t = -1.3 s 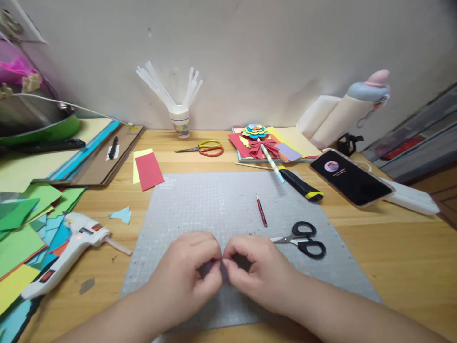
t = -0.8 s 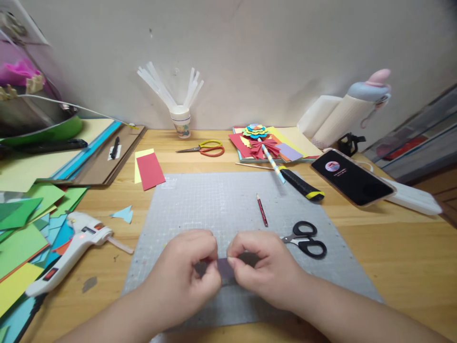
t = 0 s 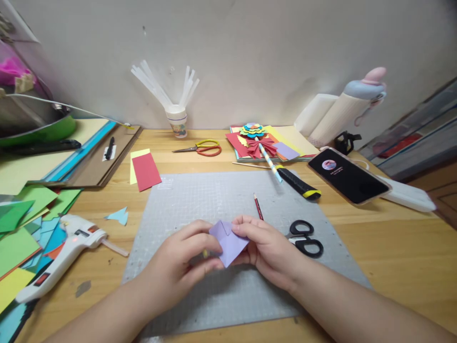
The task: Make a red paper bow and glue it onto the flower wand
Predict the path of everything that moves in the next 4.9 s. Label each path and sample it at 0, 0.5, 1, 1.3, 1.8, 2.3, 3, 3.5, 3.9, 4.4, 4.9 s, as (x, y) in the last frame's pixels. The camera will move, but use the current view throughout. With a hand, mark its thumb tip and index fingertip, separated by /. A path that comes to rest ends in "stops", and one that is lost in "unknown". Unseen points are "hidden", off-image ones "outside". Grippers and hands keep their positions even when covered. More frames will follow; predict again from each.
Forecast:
small folded purple paper: (228, 242) (227, 242) (220, 241) (220, 246) (217, 249) (221, 248) (225, 247) stops
left hand: (218, 260)/(224, 255) (215, 257)/(222, 255) (218, 243)/(209, 250) (216, 239)/(205, 247) (216, 244)/(207, 234) (220, 244)/(214, 258) (225, 246)/(218, 251) (223, 251)/(222, 254) (222, 252)/(220, 257) (218, 246)/(217, 252) (218, 246)/(219, 250)
right hand: (230, 226)/(234, 232) (228, 229)/(218, 231) (221, 239)/(215, 244) (220, 244)/(213, 248) (213, 262)/(214, 250) (214, 255)/(219, 249) (218, 242)/(220, 246) (217, 250)/(222, 247) (215, 256)/(221, 248) (215, 250)/(222, 247) (214, 251)/(224, 247)

